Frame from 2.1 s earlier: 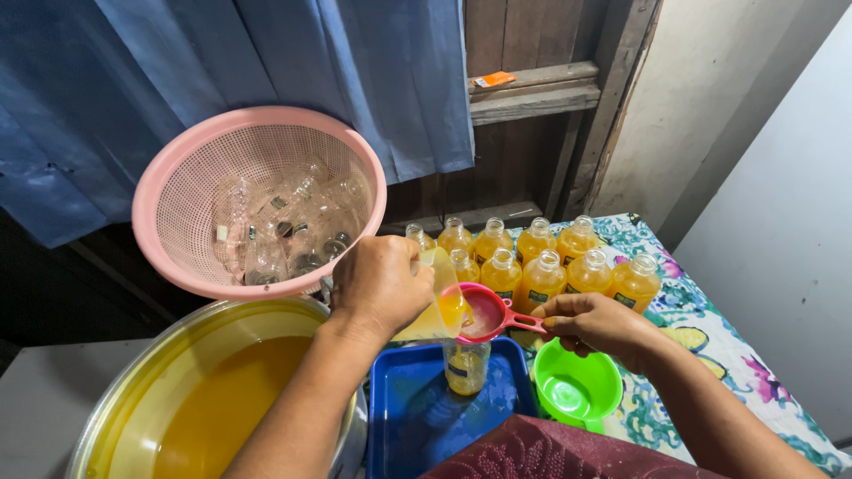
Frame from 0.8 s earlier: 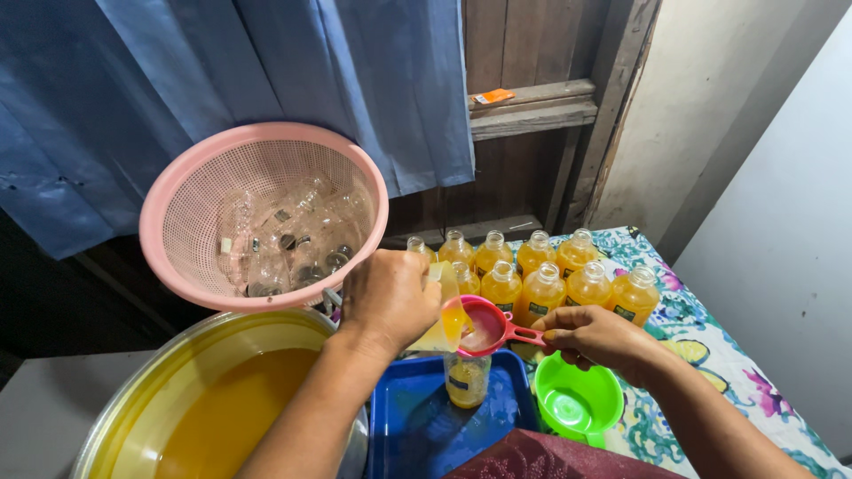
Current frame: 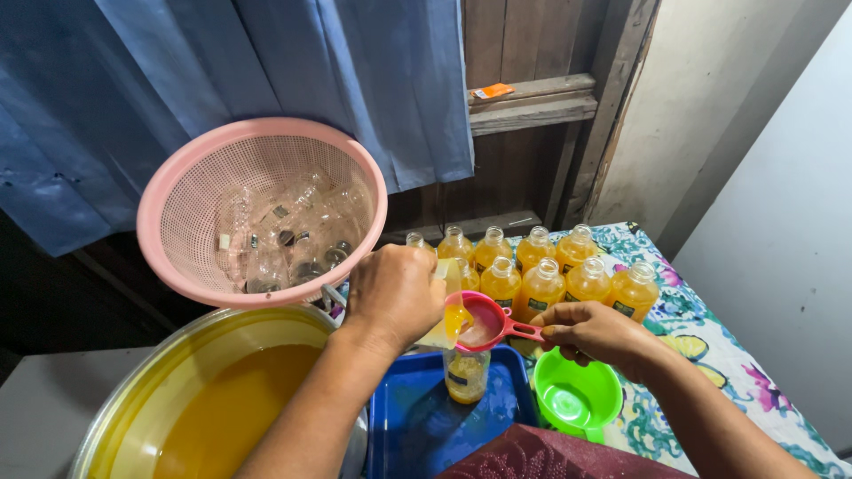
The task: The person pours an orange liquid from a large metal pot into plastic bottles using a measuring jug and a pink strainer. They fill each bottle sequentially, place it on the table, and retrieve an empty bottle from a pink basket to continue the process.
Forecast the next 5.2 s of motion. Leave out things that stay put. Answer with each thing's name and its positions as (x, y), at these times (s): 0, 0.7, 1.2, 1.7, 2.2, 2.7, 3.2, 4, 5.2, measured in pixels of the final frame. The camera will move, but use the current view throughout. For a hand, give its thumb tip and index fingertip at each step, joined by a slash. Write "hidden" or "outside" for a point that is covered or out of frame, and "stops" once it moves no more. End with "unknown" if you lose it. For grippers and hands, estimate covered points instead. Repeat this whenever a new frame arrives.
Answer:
translucent measuring jug: (441, 306) (441, 301) (441, 292) (436, 261) (436, 281) (328, 307) (227, 402) (266, 453) (329, 328)
small pink strainer with handle: (486, 322) (485, 322) (485, 321) (486, 322) (478, 321) (468, 326) (484, 327) (484, 327) (492, 322)
left hand: (436, 279)/(425, 282) (445, 280)/(434, 281) (460, 283)/(447, 284) (474, 294)/(462, 294) (440, 283)/(425, 289) (310, 292)/(296, 302) (227, 390)/(215, 398) (275, 437)/(268, 441) (297, 299)/(295, 315)
right hand: (546, 334)/(533, 334) (545, 335)/(534, 337) (544, 334)/(535, 338) (546, 333)/(534, 336) (542, 324)/(535, 331) (461, 314)/(449, 299) (330, 437)/(324, 435) (337, 434)/(325, 430) (546, 354)/(541, 335)

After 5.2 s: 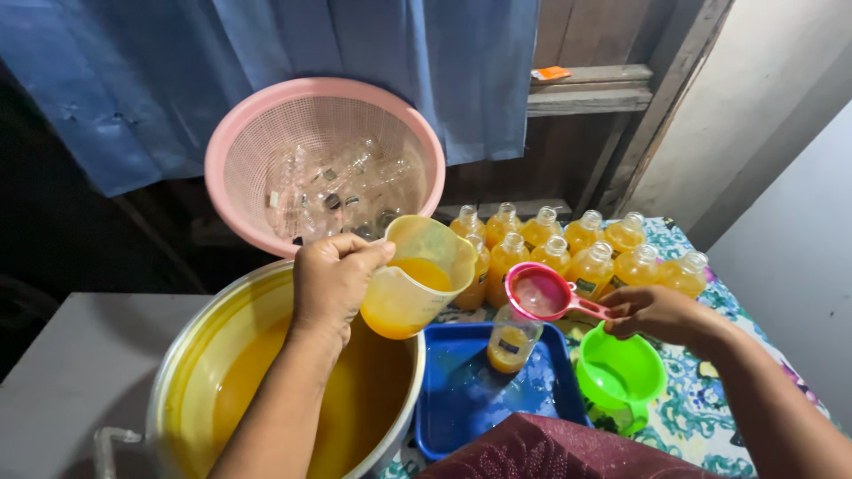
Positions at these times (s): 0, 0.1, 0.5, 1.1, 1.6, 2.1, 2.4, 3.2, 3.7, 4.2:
translucent measuring jug: (418, 277) (427, 274) (455, 272) (475, 276) (489, 276) (494, 273) stops
left hand: (389, 246)/(385, 261) (401, 244)/(397, 257) (439, 242)/(432, 254) (469, 243)/(453, 250) (487, 241)/(470, 247) (494, 239)/(477, 241) stops
right hand: (604, 327)/(596, 309) (606, 325)/(593, 314) (610, 311)/(591, 305) (595, 311)/(583, 309) stops

